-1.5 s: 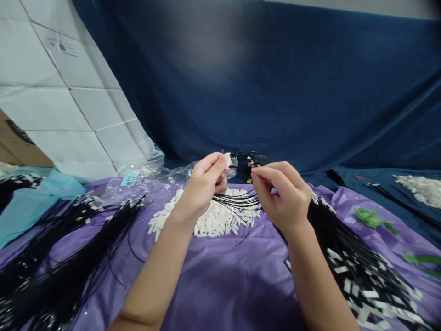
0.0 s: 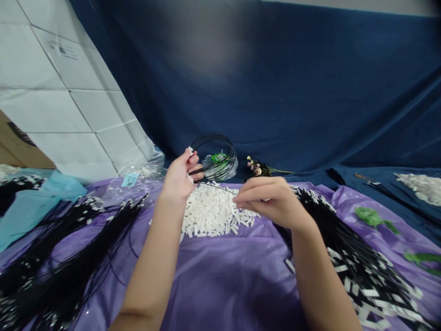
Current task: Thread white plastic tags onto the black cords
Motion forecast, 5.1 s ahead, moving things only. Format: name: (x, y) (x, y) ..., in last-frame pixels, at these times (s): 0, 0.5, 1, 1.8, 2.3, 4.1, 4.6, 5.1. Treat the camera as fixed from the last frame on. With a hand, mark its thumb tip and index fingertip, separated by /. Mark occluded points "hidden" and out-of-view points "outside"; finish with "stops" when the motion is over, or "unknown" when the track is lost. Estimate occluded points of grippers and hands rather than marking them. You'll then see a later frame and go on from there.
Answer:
bundle of black cords with white tags: (215, 172) (225, 187) (236, 185) (241, 187) (244, 189) hidden hidden hidden
left hand: (192, 148)/(195, 154) (210, 146)/(207, 161) (223, 155)/(230, 164) (233, 158)/(238, 167) (238, 159)/(239, 172) (154, 172)/(147, 181) unknown
right hand: (240, 206)/(234, 207) (282, 176)/(289, 170) (247, 175)/(247, 179) (247, 173)/(243, 178) (249, 172)/(244, 178) unknown

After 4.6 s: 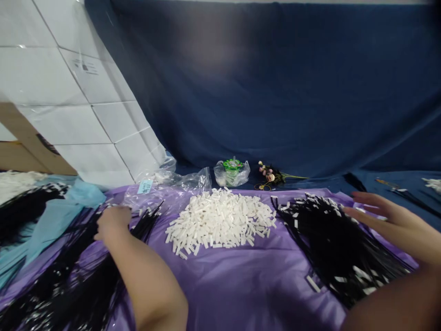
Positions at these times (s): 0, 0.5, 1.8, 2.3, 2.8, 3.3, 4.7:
bundle of black cords with white tags: hidden (178, 166) (251, 218) (249, 228) (252, 230) (252, 231) (248, 223)

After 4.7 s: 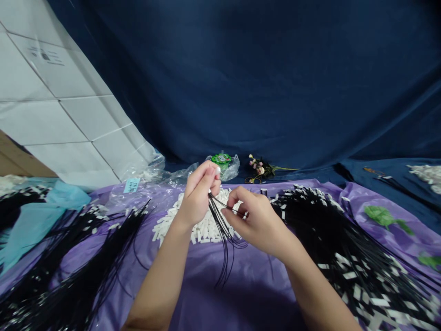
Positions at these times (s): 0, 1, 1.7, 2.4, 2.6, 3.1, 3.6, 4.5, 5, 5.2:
bundle of black cords with white tags: (220, 221) (220, 227) (214, 218) (223, 227) (229, 231) (228, 231) (225, 230) (221, 217) stops
left hand: (215, 167)/(217, 180) (220, 173)/(224, 186) (213, 165)/(212, 178) (228, 169)/(227, 182) (234, 174)/(232, 186) (240, 179)/(232, 194) (238, 180)/(229, 194) (212, 164)/(211, 175) stops
right hand: (225, 211)/(231, 211) (221, 206)/(221, 214) (284, 173)/(277, 176) (244, 185)/(243, 188) (244, 185)/(244, 191) (248, 188)/(246, 194) (245, 191)/(242, 197) (228, 203)/(229, 207) (223, 207)/(223, 211) (226, 205)/(226, 208)

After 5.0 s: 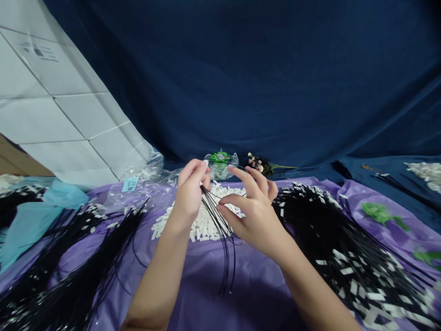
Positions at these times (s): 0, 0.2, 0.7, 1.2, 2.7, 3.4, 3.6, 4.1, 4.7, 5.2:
bundle of black cords with white tags: (218, 215) (218, 215) (217, 212) (223, 213) (233, 226) (234, 228) (233, 228) (225, 215) (228, 218) (229, 216)
left hand: (207, 161)/(208, 173) (208, 161)/(208, 173) (206, 161)/(207, 173) (217, 165)/(217, 177) (237, 177)/(236, 187) (242, 180)/(242, 188) (242, 180)/(242, 188) (216, 162)/(218, 173) (217, 161)/(218, 173) (219, 162)/(219, 173)
right hand: (222, 205)/(222, 209) (225, 202)/(225, 206) (276, 190)/(270, 194) (366, 150)/(357, 155) (251, 184)/(249, 191) (251, 184)/(249, 193) (250, 184)/(249, 194) (258, 184)/(260, 181) (228, 203)/(223, 202) (232, 198)/(225, 203)

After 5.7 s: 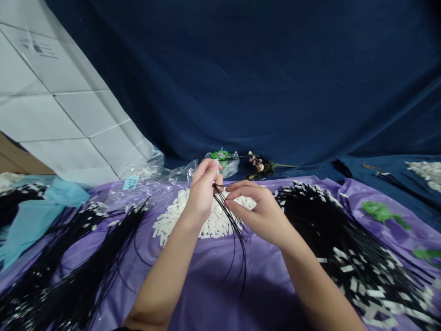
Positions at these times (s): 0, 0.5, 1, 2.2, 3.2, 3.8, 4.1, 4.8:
bundle of black cords with white tags: (229, 213) (227, 213) (231, 214) (233, 223) (230, 213) (232, 213) (235, 213) (237, 214)
left hand: (218, 160)/(220, 171) (219, 160)/(219, 171) (226, 163)/(227, 174) (237, 172)/(231, 188) (220, 163)/(220, 175) (222, 166)/(222, 178) (226, 168)/(227, 181) (227, 166)/(229, 180)
right hand: (229, 202)/(226, 202) (282, 174)/(275, 172) (317, 156)/(308, 147) (249, 184)/(243, 182) (235, 202)/(231, 206) (268, 171)/(260, 167) (310, 152)/(306, 156) (260, 182)/(263, 197)

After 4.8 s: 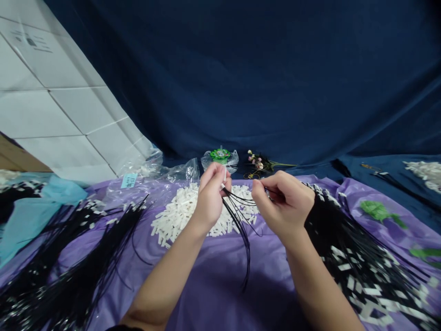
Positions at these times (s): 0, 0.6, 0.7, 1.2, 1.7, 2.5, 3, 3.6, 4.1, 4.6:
bundle of black cords with white tags: (236, 213) (234, 213) (234, 213) (236, 213) (240, 216) (227, 209) (226, 209) (229, 209) (228, 210) (229, 216)
left hand: (225, 165)/(227, 179) (227, 166)/(226, 180) (228, 166)/(227, 180) (229, 171)/(230, 182) (241, 175)/(240, 190) (218, 161)/(219, 174) (213, 160)/(214, 171) (219, 163)/(221, 175) (224, 165)/(224, 178) (230, 169)/(227, 182)
right hand: (259, 181)/(261, 196) (259, 179)/(262, 193) (260, 178)/(262, 192) (261, 179)/(266, 194) (249, 184)/(245, 181) (250, 198)/(252, 197) (233, 201)/(232, 204) (318, 152)/(308, 152) (262, 187)/(263, 174) (250, 180)/(248, 182)

